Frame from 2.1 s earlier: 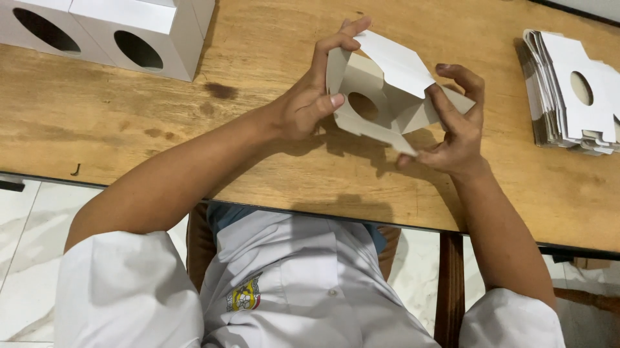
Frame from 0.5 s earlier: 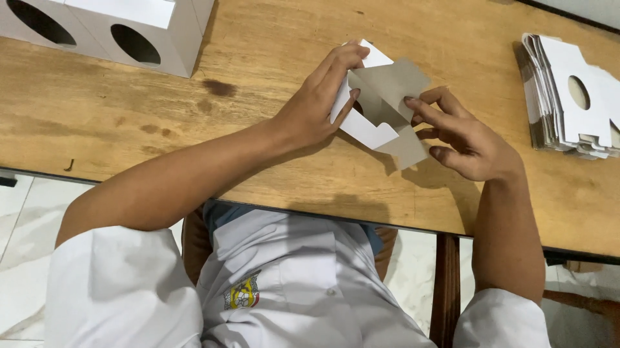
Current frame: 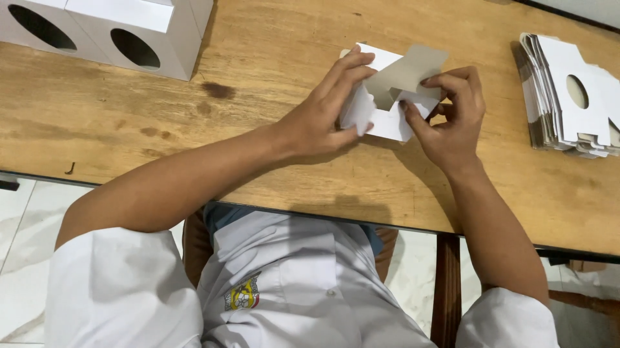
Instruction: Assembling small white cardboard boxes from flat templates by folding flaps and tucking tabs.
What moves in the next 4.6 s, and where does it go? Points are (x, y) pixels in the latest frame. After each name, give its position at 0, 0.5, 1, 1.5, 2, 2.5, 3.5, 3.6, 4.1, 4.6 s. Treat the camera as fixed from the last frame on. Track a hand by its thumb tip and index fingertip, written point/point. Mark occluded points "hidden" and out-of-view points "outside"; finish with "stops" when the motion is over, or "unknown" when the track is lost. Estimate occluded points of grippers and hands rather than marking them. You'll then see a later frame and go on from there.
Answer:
white cardboard box with oval window: (389, 95) (375, 102) (395, 76) (377, 68) (372, 62) (375, 68) (379, 60) (375, 61) (373, 68) (377, 75)
left hand: (374, 127)/(377, 76) (352, 108)/(365, 79) (367, 95)/(341, 43) (361, 89)/(343, 47) (368, 109)/(355, 73) (372, 118)/(356, 81) (372, 132)/(358, 107) (371, 116)/(348, 108) (375, 130)/(357, 95) (376, 134)/(363, 104)
right hand: (405, 101)/(428, 84) (388, 123)/(399, 118) (438, 96)/(474, 75) (393, 137)/(416, 101) (397, 105)/(421, 102) (394, 102)/(424, 97) (401, 102)/(422, 68) (393, 109)/(415, 81) (388, 108)/(388, 99) (394, 107)/(392, 116)

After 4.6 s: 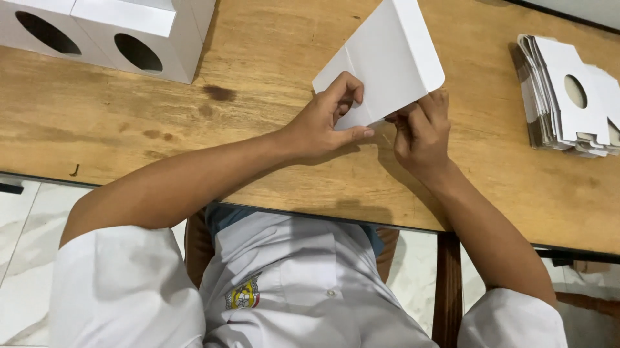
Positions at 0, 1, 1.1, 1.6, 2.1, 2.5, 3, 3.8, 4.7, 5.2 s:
white cardboard box with oval window: (376, 75) (344, 102) (341, 103) (340, 97) (346, 86) (353, 67) (347, 63) (369, 78) (368, 116) (369, 106)
left hand: (375, 133)/(362, 104) (314, 46)/(351, 58) (326, 59)/(347, 70) (319, 31)/(317, 40) (314, 16)/(307, 43) (356, 100)/(345, 75) (355, 87)/(347, 84) (374, 113)/(365, 93) (355, 138)/(361, 59) (366, 138)/(360, 63)
right hand: (393, 106)/(391, 115) (393, 125)/(402, 81) (380, 132)/(391, 89) (365, 124)/(375, 105) (375, 113)/(374, 112) (380, 85)/(377, 83) (387, 78)/(377, 77) (414, 73)/(473, 33) (386, 145)/(373, 101) (381, 112)/(367, 95)

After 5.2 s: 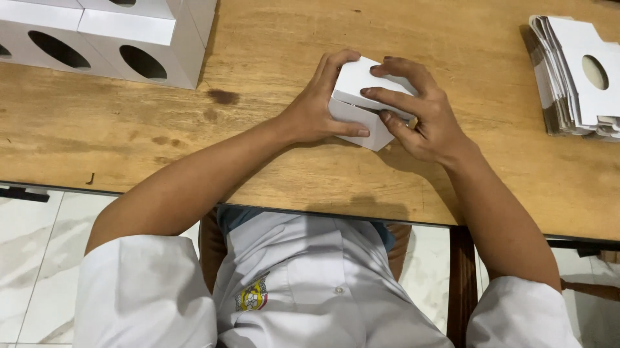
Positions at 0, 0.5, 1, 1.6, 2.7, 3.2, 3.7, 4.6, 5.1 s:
white cardboard box with oval window: (370, 102) (365, 102) (376, 84) (322, 98) outside outside outside hidden hidden
white cardboard box template with oval window: (592, 72) (592, 72) (592, 72) (592, 72) (592, 72) (592, 72) (592, 72) (592, 72) outside
left hand: (369, 135)/(360, 59) (347, 85)/(365, 66) (353, 81)/(347, 69) (313, 117)/(302, 89) outside outside outside (487, 150)/(512, 100) (470, 158)/(503, 120)
right hand: (383, 108)/(367, 92) (379, 116)/(361, 103) (429, 76)/(410, 62) (351, 133)/(349, 95) outside outside outside (482, 159)/(500, 114) (560, 78)/(587, 62)

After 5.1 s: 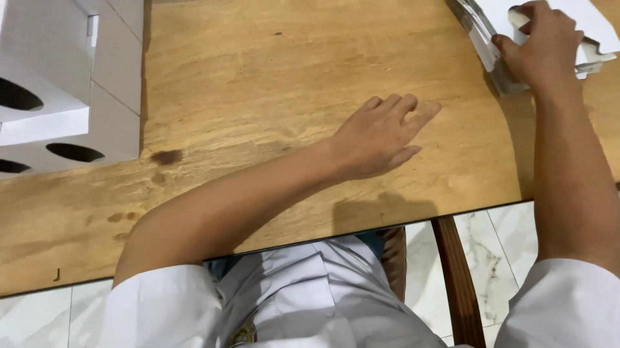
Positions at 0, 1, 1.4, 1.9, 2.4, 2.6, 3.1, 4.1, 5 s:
white cardboard box template with oval window: (552, 24) (254, 120) (258, 117) (246, 117) (275, 123) (270, 126) (261, 139) (260, 115) (270, 100)
left hand: (420, 149)/(438, 104) (303, 147)/(314, 136) (306, 145)/(317, 133) (302, 139)/(308, 133) (307, 165)/(320, 137) (292, 213)/(314, 131) (292, 181)/(317, 124) (280, 137)/(301, 109) (297, 111)/(250, 38)
right hand: (496, 37)/(518, 15) (333, 121)/(330, 113) (323, 115)/(327, 120) (324, 105)/(328, 105) (344, 100)/(340, 81) (351, 89)/(349, 86) (341, 111)/(344, 105) (394, 71)/(401, 29) (362, 109)/(369, 105)

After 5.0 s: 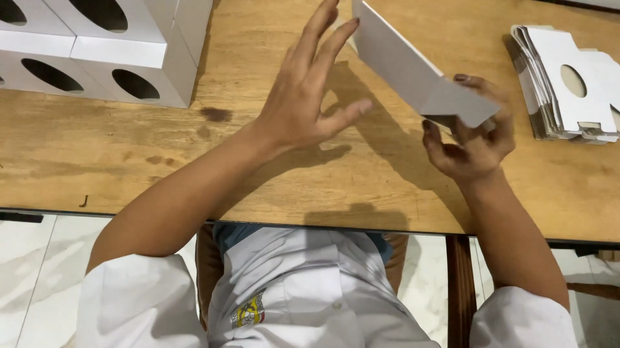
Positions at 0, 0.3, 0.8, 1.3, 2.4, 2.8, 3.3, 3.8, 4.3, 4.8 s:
white cardboard box template with oval window: (417, 75) (364, 90) (379, 89) (372, 100) (377, 87) (376, 88) (381, 75) (386, 82) (374, 89) (368, 89)
left hand: (373, 101)/(355, 21) (386, 164)/(357, 30) (366, 121)/(369, 46) (342, 104)/(377, 65) (355, 113)/(342, 96) (341, 94)/(350, 74) (356, 86)/(325, 60) (373, 117)/(347, 73) (366, 101)/(338, 81) (346, 93)/(333, 76)
right hand: (432, 115)/(453, 111) (365, 164)/(393, 128) (388, 144)/(405, 99) (376, 168)/(394, 100) (429, 108)/(408, 85) (377, 138)/(377, 117) (386, 116)/(423, 71) (403, 95)/(445, 67) (405, 101)/(436, 82) (390, 117)/(372, 109)

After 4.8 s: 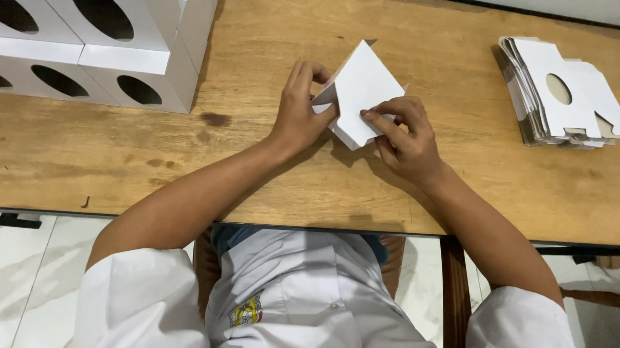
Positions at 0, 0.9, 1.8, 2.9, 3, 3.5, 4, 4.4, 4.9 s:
white cardboard box template with oval window: (362, 95) (359, 84) (360, 85) (359, 80) (358, 80) (354, 82) (354, 85) (359, 84) (349, 117)
left hand: (342, 99)/(329, 83) (357, 125)/(342, 89) (362, 132)/(347, 98) (360, 144)/(342, 138) (359, 141)/(340, 137) (365, 138)/(338, 135) (369, 145)/(341, 140) (369, 141)/(342, 138) (328, 85)/(335, 101)
right hand: (385, 122)/(367, 114) (377, 122)/(393, 98) (377, 119)/(407, 96) (385, 115)/(395, 98) (386, 111)/(391, 100) (375, 113)/(377, 114) (373, 117)/(374, 123) (368, 125)/(369, 127) (429, 116)/(400, 98)

